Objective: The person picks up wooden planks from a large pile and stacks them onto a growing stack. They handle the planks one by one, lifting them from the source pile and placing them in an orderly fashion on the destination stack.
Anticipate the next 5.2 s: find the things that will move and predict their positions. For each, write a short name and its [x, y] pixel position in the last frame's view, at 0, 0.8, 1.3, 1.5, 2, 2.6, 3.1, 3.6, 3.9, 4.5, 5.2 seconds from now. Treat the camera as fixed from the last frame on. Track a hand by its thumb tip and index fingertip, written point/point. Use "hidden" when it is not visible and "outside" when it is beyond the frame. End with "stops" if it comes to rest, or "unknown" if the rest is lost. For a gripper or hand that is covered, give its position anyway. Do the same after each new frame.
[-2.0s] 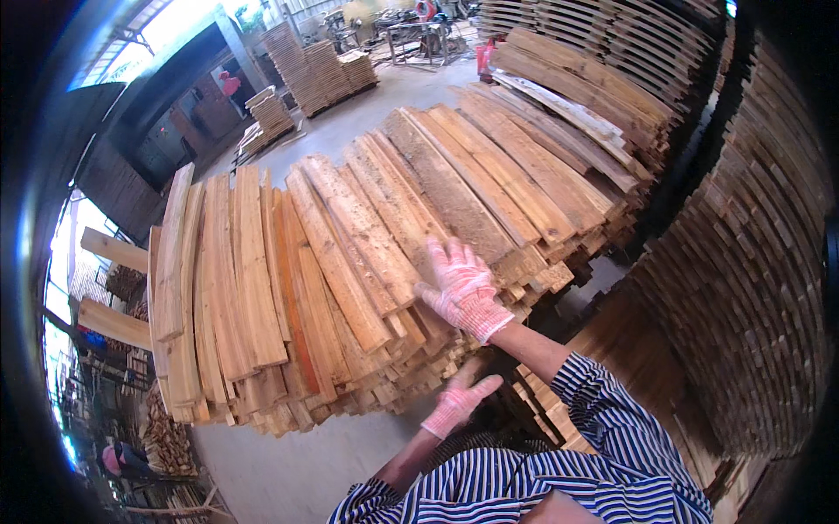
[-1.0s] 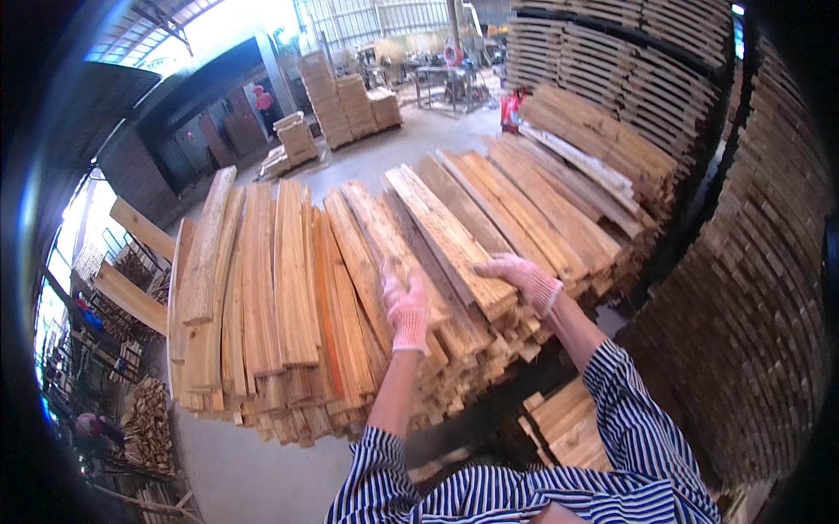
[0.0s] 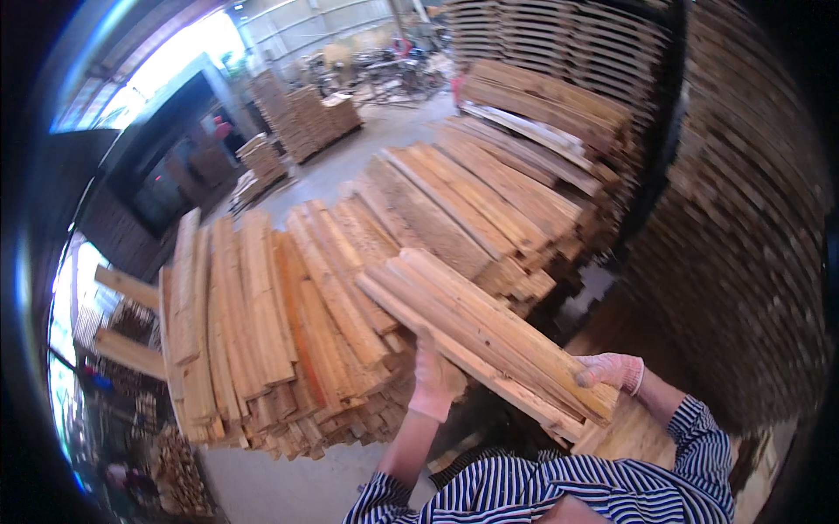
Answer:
bundle of light wooden planks: [478, 338] [627, 339] [607, 405] [608, 404] [629, 412] [639, 415] [633, 414] [653, 439] [653, 439] hidden hidden
bundle of rough brown wooden planks: [423, 220] [423, 220] [423, 220] [423, 220] [423, 220] [423, 220] [423, 220] [423, 220] [423, 220] [423, 220] [413, 236]
left hand: [420, 328]/[451, 312] [624, 363]/[628, 354] [630, 390]/[625, 395] [632, 391]/[625, 395] [655, 403]/[645, 412] [668, 401]/[658, 416] [664, 396]/[654, 412] [637, 463]/[660, 424] [650, 454]/[663, 420] [479, 309]/[500, 309] [432, 288]/[462, 276]
right hand: [576, 383]/[551, 373] [616, 388]/[643, 368] [645, 429]/[659, 427] [657, 425]/[668, 423] [657, 435]/[670, 431] [661, 438]/[672, 434] [662, 436]/[675, 431] [675, 459]/[690, 455] [680, 453]/[692, 449] [543, 353]/[560, 316] [424, 262]/[447, 216]

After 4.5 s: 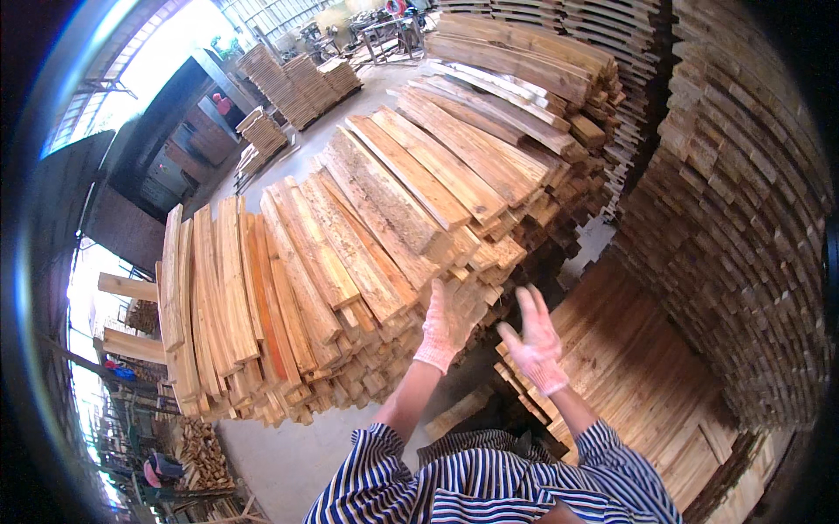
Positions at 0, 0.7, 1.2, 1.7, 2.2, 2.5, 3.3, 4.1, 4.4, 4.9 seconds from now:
bundle of rough brown wooden planks: [380, 203] [364, 207] [380, 217] [427, 247] [501, 288] [607, 312] [626, 425] [650, 442] stops
left hand: [432, 280]/[464, 277] [379, 261]/[413, 245] [410, 309]/[415, 306] [458, 344]/[492, 337] [508, 316]/[522, 300] [609, 373]/[620, 343] [646, 407]/[640, 412] [679, 424]/[670, 438] stops
right hand: [503, 328]/[525, 288] [369, 235]/[395, 183] [428, 225]/[426, 235] [493, 302]/[488, 289] [572, 401]/[584, 318] [596, 376]/[625, 336] [671, 459]/[687, 457] [687, 460]/[697, 458] [673, 449]/[681, 445] [690, 467]/[699, 465]

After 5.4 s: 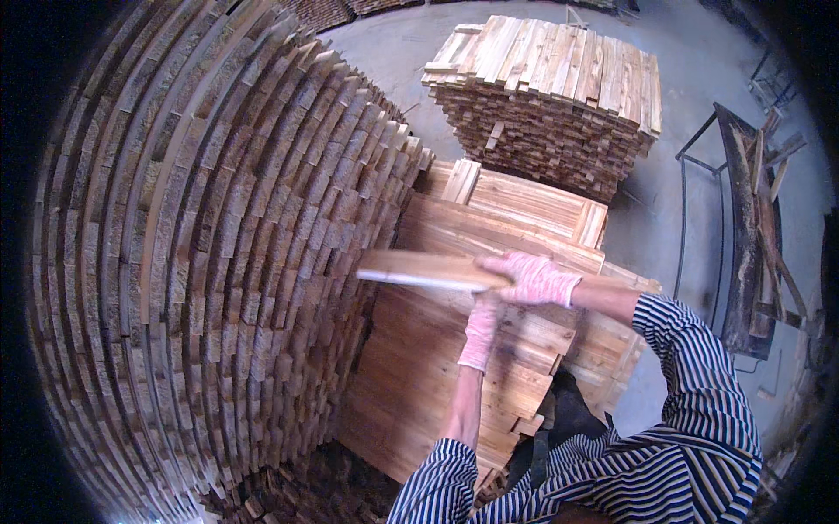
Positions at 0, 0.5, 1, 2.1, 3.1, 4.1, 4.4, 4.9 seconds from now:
bundle of rough brown wooden planks: [478, 275] [511, 232] [496, 236] [496, 236] hidden hidden hidden hidden
long narrow wooden plank: hidden hidden hidden [513, 158] [382, 397] hidden hidden [370, 388]
left hand: [494, 296]/[484, 284] [525, 344]/[471, 304] [504, 332]/[467, 305] outside outside outside outside outside
right hand: [491, 299]/[482, 254] [503, 215]/[498, 203] [486, 224]/[484, 203] [541, 172]/[541, 157] [381, 410]/[360, 407] outside outside outside/[388, 521]

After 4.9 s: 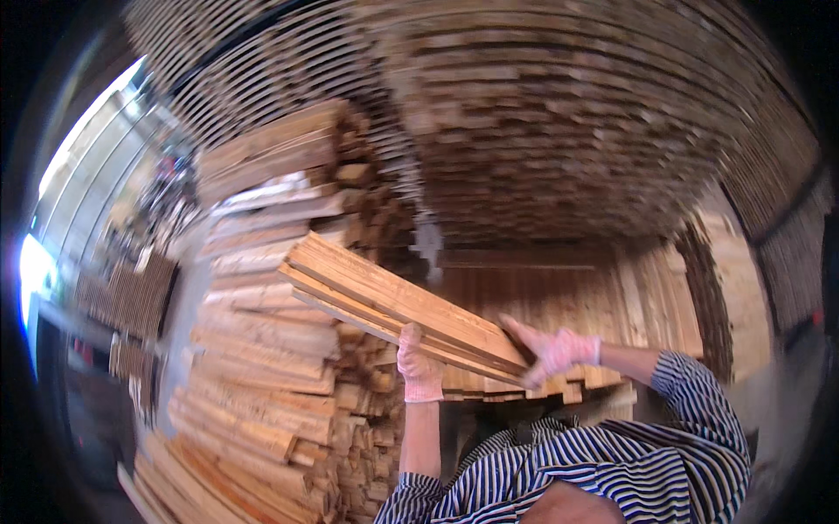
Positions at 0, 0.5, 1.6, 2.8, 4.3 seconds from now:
bundle of orange-tan wooden planks: [406, 312] [577, 271] [656, 319] hidden hidden
flat wooden plank: hidden hidden hidden [641, 280] [645, 260]
left hand: [418, 323]/[426, 307] [589, 287]/[569, 264] [652, 286]/[651, 300] [550, 304]/[537, 285] [334, 322]/[298, 344]
right hand: [531, 382]/[512, 316] [565, 326]/[581, 285] [662, 318]/[664, 303] [646, 305]/[639, 280] [571, 328]/[565, 295]

